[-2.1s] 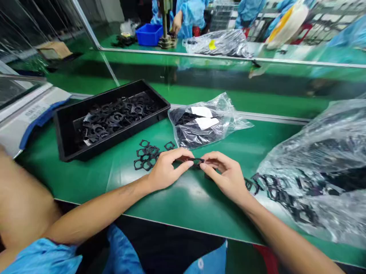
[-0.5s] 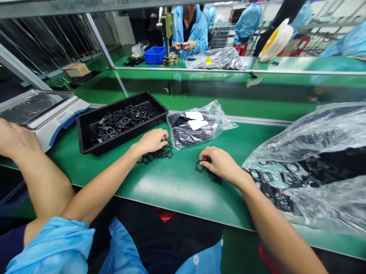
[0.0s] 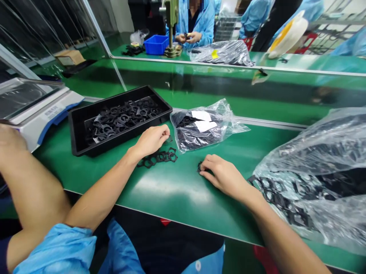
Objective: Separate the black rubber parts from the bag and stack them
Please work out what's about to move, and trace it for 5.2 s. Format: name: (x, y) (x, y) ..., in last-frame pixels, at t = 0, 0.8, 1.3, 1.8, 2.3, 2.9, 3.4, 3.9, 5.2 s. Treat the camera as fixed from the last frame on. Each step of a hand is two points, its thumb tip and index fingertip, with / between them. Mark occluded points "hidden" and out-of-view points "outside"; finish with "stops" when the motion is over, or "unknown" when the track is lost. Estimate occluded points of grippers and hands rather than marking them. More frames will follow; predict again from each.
black rubber frame: (202, 167) (198, 167) (186, 163) (187, 165) (187, 165) (187, 165) (187, 165) (193, 164) (204, 155)
bunch of black rubber parts: hidden hidden hidden (209, 124) (214, 119) (193, 116) (170, 140) (159, 142) (163, 139)
left hand: (166, 136)/(167, 138) (194, 164)/(199, 162) (190, 151)/(191, 153) (197, 132)/(207, 120) (202, 125)/(209, 125) (190, 112)/(195, 109) (169, 141)/(174, 132) (168, 150)/(182, 151) (197, 151)/(192, 157)
right hand: (201, 170)/(204, 175) (199, 169)/(201, 166) (192, 168)/(194, 164) (194, 166)/(193, 150) (192, 166)/(192, 148) (193, 164)/(191, 149) (191, 169)/(185, 163) (197, 166)/(191, 157) (207, 154)/(204, 155)

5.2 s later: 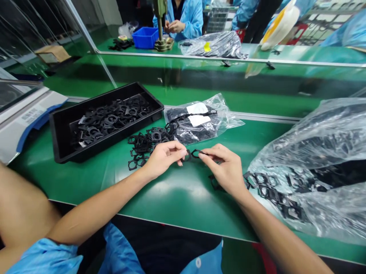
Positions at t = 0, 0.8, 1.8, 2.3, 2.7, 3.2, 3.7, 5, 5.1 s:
black rubber frame: (197, 154) (194, 158) (191, 156) (190, 158) (190, 157) (190, 158) stops
thin black rubber ring: (185, 155) (190, 159) (188, 156) (187, 157) (187, 157) (188, 158) (189, 158) (191, 157) (192, 159)
left hand: (190, 151)/(185, 156) (191, 159)/(190, 161) (188, 154)/(185, 156) (186, 152)/(183, 155) (185, 153)/(182, 156) stops
right hand: (201, 152)/(198, 153) (195, 154)/(196, 155) (192, 158)/(196, 158) (190, 161)/(193, 160) (190, 162)/(193, 161) (191, 162)/(194, 161) (191, 162)/(193, 161) (194, 158)/(197, 164) (196, 156)/(199, 164)

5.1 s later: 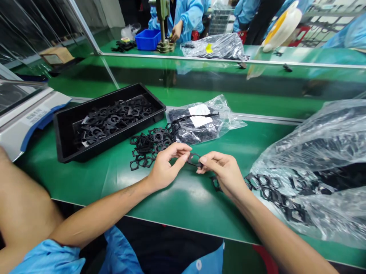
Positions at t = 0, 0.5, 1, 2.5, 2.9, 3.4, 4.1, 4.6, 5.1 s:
left hand: (187, 156)/(191, 153) (185, 154)/(191, 154) (189, 160)/(189, 161) (195, 161)/(193, 160) (194, 155)/(189, 154) (196, 158)/(191, 155) (195, 162)/(196, 157) (198, 160)/(190, 156) (194, 156)/(189, 154)
right hand: (198, 157)/(201, 165) (200, 160)/(199, 154) (203, 160)/(198, 162) (198, 157)/(203, 160) (199, 156)/(203, 158) (201, 154)/(204, 157) (198, 159)/(196, 157) (197, 159)/(197, 164) (197, 157)/(196, 158)

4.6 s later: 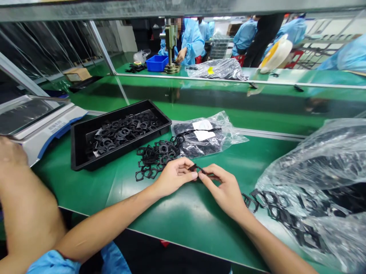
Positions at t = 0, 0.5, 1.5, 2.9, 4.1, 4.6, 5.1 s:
left hand: (200, 173)/(193, 169) (197, 169)/(192, 167) (196, 170)/(193, 168) (197, 174)/(194, 171) (195, 171)/(192, 168) stops
right hand: (199, 173)/(199, 177) (200, 170)/(199, 172) (201, 169)/(199, 176) (200, 171)/(201, 173) (198, 175)/(196, 168) (200, 175)/(198, 171) (201, 173)/(200, 172)

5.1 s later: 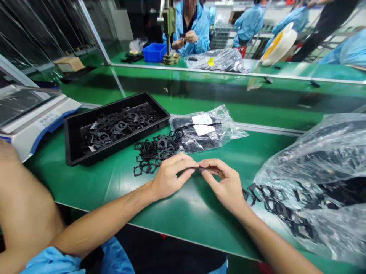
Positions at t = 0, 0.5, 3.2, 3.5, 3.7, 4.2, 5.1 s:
black rubber frame: (198, 168) (199, 167) (181, 156) (177, 155) (173, 139) (143, 105) hidden
thin black rubber ring: (198, 168) (198, 167) (181, 156) (177, 155) (173, 139) (143, 105) hidden
black rubber frame: hidden hidden (229, 185) (229, 185) (225, 180) (219, 169) (214, 167)
left hand: (194, 169)/(199, 168) (195, 167)/(197, 167) (181, 155)/(181, 153) (178, 156)/(179, 152) (172, 140)/(173, 135) (140, 110)/(147, 107) (199, 161)/(207, 161)

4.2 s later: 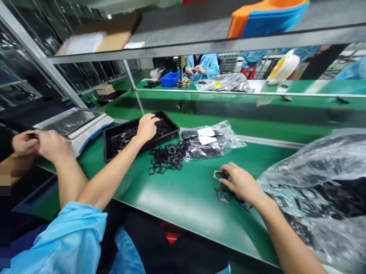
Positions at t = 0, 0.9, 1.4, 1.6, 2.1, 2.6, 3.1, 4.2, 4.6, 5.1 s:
black rubber frame: (219, 175) (211, 170) (209, 168) (208, 168) (207, 171) (206, 169) stops
thin black rubber ring: hidden (204, 161) (206, 168) (205, 168) (205, 170) (204, 168) (205, 168) stops
left hand: (156, 124)/(161, 123) (199, 163)/(206, 164) (204, 165)/(206, 168) (203, 164)/(205, 166) (203, 166)/(205, 166) (203, 167)/(203, 167) (203, 166)/(203, 166) (202, 165)/(206, 166) (203, 169)/(205, 171) (207, 167)/(202, 167)
right hand: (222, 177)/(219, 174) (208, 167)/(207, 163) (208, 169)/(210, 164) (208, 170)/(209, 164) (206, 173)/(207, 166) (204, 172)/(205, 166) (209, 169)/(208, 166) (210, 171)/(210, 169) (213, 171)/(212, 174) (209, 169)/(212, 171)

